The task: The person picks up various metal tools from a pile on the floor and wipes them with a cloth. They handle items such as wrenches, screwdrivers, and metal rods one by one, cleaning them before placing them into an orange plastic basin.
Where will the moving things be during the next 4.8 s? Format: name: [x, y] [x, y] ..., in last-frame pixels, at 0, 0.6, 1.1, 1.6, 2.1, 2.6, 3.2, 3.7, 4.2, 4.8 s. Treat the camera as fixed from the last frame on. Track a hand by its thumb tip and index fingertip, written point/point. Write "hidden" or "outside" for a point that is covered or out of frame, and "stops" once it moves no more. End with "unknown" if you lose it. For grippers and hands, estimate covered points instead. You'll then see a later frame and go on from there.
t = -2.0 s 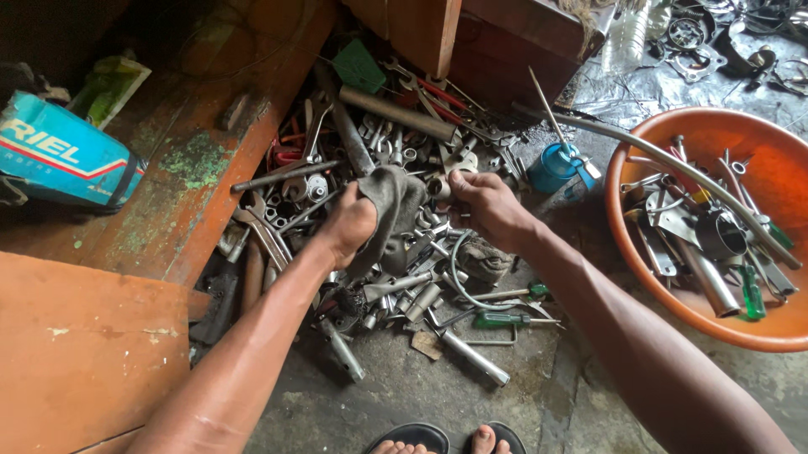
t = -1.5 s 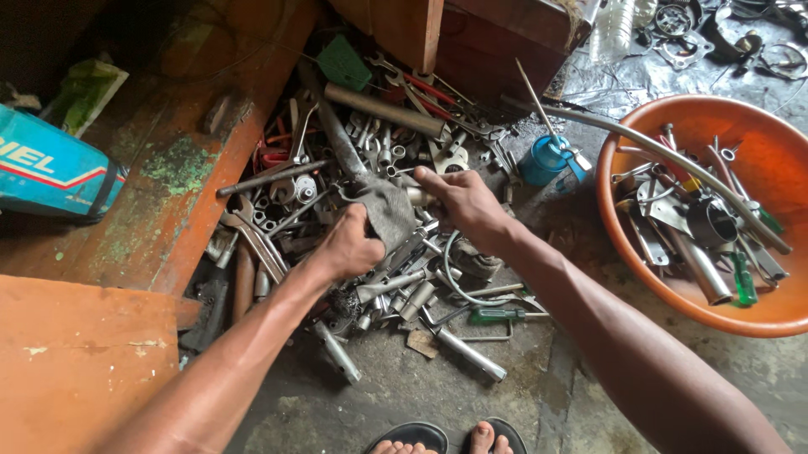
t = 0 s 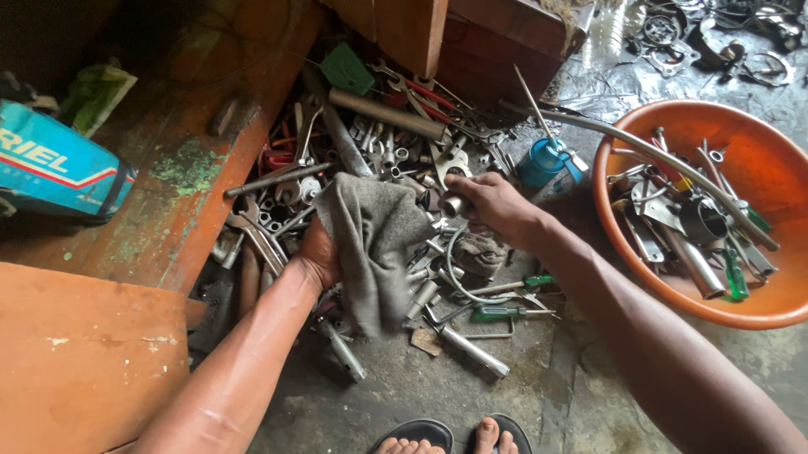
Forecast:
grey wiping cloth: [375, 246] [411, 217] [410, 246] [410, 253] [397, 214] [398, 248] [386, 231] [384, 183] [367, 177] [367, 189]
short steel socket: [454, 202] [445, 208] [420, 213] [423, 211] [426, 208] [412, 202] [511, 159] hidden hidden hidden
deep brassy steel socket: [420, 299] [420, 299] [420, 299] [420, 299] [420, 299] [420, 299] [420, 299] [420, 299] [420, 299] [448, 280]
left hand: [338, 182]/[373, 202] [413, 229]/[416, 226] [411, 217]/[420, 212] [400, 200]/[418, 209] [406, 210]/[407, 209] [406, 206]/[416, 217] [378, 220]/[387, 214] [325, 132]/[360, 133] [335, 137]/[360, 134] [309, 146]/[355, 148]
right hand: [453, 178]/[448, 206] [442, 181]/[439, 211] [411, 180]/[416, 200] [398, 192]/[395, 170] [420, 181]/[433, 222] [411, 206]/[412, 192] [518, 169]/[503, 157] [631, 166]/[606, 156] [437, 281]/[420, 281] [459, 279]/[453, 273]

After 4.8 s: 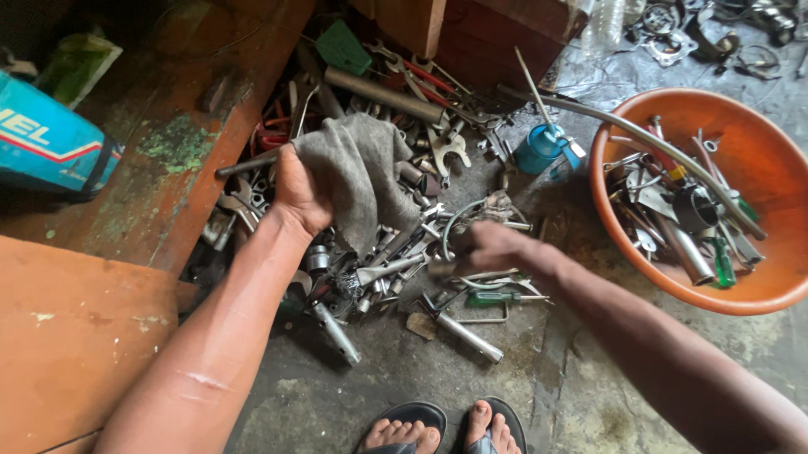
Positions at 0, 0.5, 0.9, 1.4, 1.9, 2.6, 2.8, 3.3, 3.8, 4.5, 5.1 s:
grey wiping cloth: [361, 174] [420, 199] [428, 204] [409, 212] [422, 218] [405, 216] [402, 221] [379, 200] [381, 195] [435, 191] [401, 196]
deep brassy steel socket: [442, 267] [452, 158] [403, 174] hidden hidden hidden hidden [449, 182] [432, 186] [433, 181] [434, 177]
left hand: [302, 128]/[350, 131] [399, 143]/[431, 155] [403, 159]/[424, 165] [391, 166]/[412, 179] [410, 157]/[432, 171] [402, 173]/[410, 192] [396, 171]/[411, 192] [357, 139]/[390, 171] [365, 154]/[387, 164] [442, 216]/[444, 217] [381, 154]/[391, 156]
right hand: [453, 267]/[447, 261] [462, 162]/[455, 174] [432, 173]/[418, 183] [407, 210]/[396, 176] [414, 169]/[429, 159] [439, 196]/[437, 171] [410, 208]/[405, 183] [474, 159]/[469, 171] [449, 175]/[446, 173] [466, 136]/[447, 167] [438, 157]/[429, 164]

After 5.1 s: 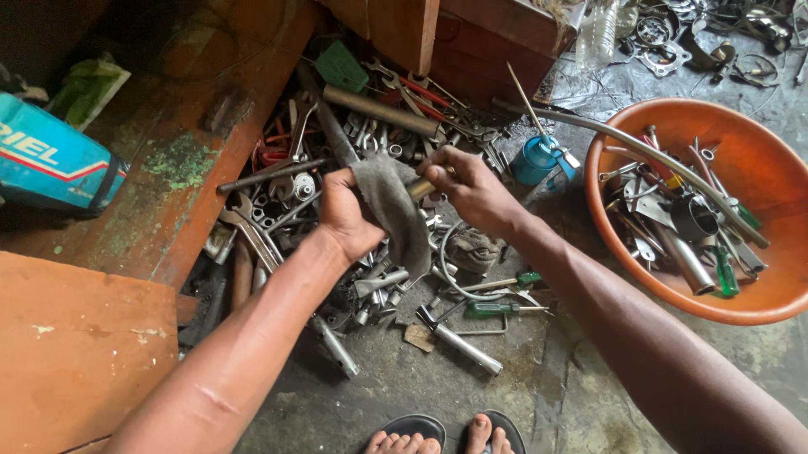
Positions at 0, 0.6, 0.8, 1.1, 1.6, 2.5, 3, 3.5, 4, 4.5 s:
grey wiping cloth: [394, 208] [382, 192] [379, 200] [377, 203] [366, 223] [371, 165] [375, 174] [388, 165] [378, 163] [393, 200]
deep brassy steel socket: [420, 189] [424, 196] [418, 202] [426, 195] [443, 169] [664, 197] stops
flared steel tube spanner: [381, 281] [381, 281] [381, 281] [381, 281] [381, 281] [381, 281] [358, 288] [259, 420] outside hidden
left hand: [373, 168]/[383, 169] [369, 164]/[383, 168] [356, 156]/[378, 166] [340, 157]/[365, 164] [353, 164]/[370, 185] [341, 118]/[373, 132] [350, 131]/[380, 147] [364, 108]/[396, 135] [347, 114]/[382, 136] [414, 186]/[427, 190]
right hand: [429, 170]/[420, 176] [421, 173]/[424, 200] [416, 184]/[420, 196] [419, 204]/[403, 195] [470, 177]/[451, 174] [426, 255]/[413, 250] [382, 284]/[389, 282] [306, 315]/[313, 297] [391, 300]/[378, 306] [464, 183]/[459, 177]

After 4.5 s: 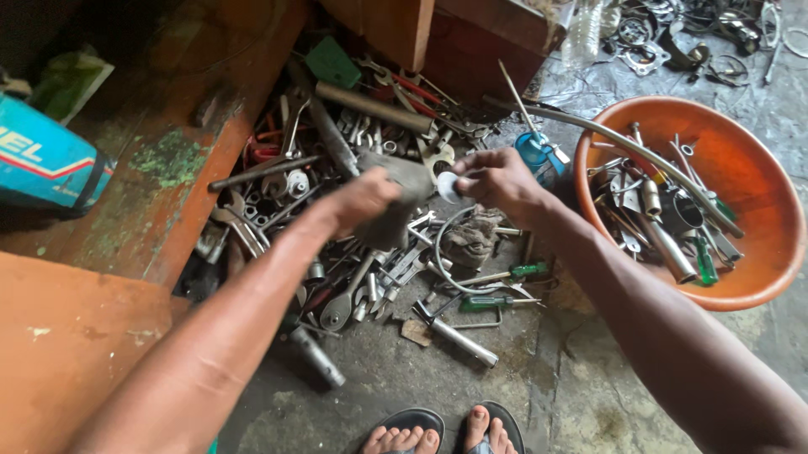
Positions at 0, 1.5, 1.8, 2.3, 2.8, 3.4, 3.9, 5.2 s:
grey wiping cloth: [394, 199] [413, 196] [416, 209] [421, 209] [427, 216] [424, 231] [424, 238] [424, 196]
left hand: [415, 186]/[427, 189] [404, 158]/[417, 167] [420, 158]/[432, 182] [430, 178]/[433, 195] [431, 198]/[433, 203] [443, 204]/[439, 212] [431, 212]/[431, 211] [423, 164]/[425, 170]
right hand: [462, 183]/[457, 176] [448, 178]/[466, 170] [433, 163]/[430, 171] [459, 163]/[450, 185] [452, 163]/[435, 180] [461, 159]/[455, 175] [464, 168]/[456, 186] [432, 183]/[439, 199]

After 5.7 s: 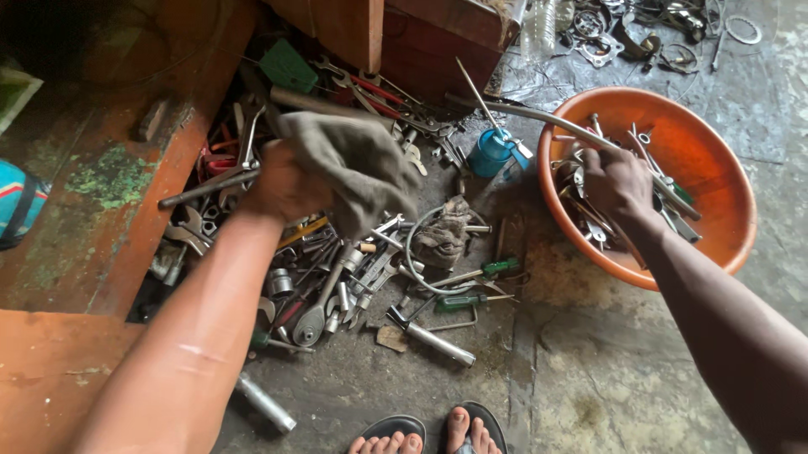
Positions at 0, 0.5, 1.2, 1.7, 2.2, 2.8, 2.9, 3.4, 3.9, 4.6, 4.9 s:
grey wiping cloth: [353, 166] [302, 136] [294, 165] [303, 172] [307, 178] [366, 188] [376, 183] [342, 188] [290, 176] [322, 180] [336, 181]
crumpled dirty rag: [442, 236] [432, 248] [495, 198] [498, 204] stops
long steel rod wrench: hidden hidden [442, 232] [431, 229] [451, 225] [410, 123] [357, 133] [347, 198] [322, 186] [362, 202] [378, 214]
left hand: [324, 134]/[338, 151] [254, 103]/[285, 107] [239, 120]/[283, 122] [239, 124]/[292, 126] [250, 131]/[298, 131] [336, 129]/[373, 147] [352, 125]/[385, 141] [286, 140]/[316, 142] [207, 143]/[235, 140] [285, 150]/[301, 146] [304, 143]/[320, 142]
right hand: [585, 153]/[582, 156] [447, 236]/[444, 214] [494, 187]/[500, 181] [464, 231]/[464, 228] [475, 209]/[473, 225] [421, 121]/[419, 128] [399, 177]/[390, 159] [367, 214]/[364, 208] [355, 206]/[370, 205] [393, 225]/[383, 215] [387, 230]/[376, 222]

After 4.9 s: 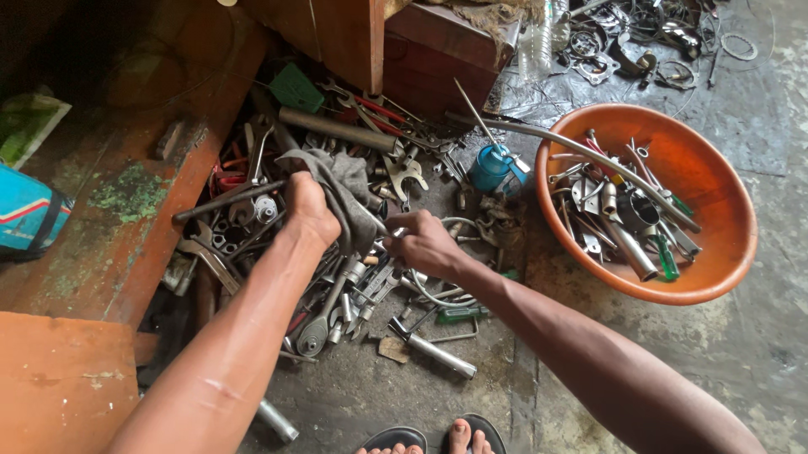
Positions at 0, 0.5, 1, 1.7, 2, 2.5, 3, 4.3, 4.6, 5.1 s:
grey wiping cloth: [341, 195] [371, 220] [388, 238] [406, 252] [399, 239] [426, 240] [343, 202] [348, 228] [380, 230] [364, 241]
long steel rod wrench: [381, 227] [364, 167] [399, 188] [448, 189] [446, 184] [466, 195] [602, 156] [609, 217] stops
tiny shiny metal socket: hidden hidden hidden hidden hidden hidden hidden hidden [373, 207] [388, 234]
left hand: [310, 160]/[326, 158] [366, 189]/[376, 198] [397, 196]/[409, 219] [405, 216]/[414, 235] [393, 204]/[403, 202] [411, 238]/[431, 237] [323, 163]/[344, 172] [336, 190]/[350, 199] [359, 195]/[373, 203] [340, 189]/[361, 202]
right hand: [390, 241]/[379, 234] [382, 264]/[383, 264] [404, 172]/[389, 188] [491, 159]/[472, 165] [497, 159]/[480, 161] [491, 163]/[479, 165] [587, 144]/[586, 158] [460, 206]/[465, 210] [402, 193]/[412, 146] [389, 241]/[383, 222]

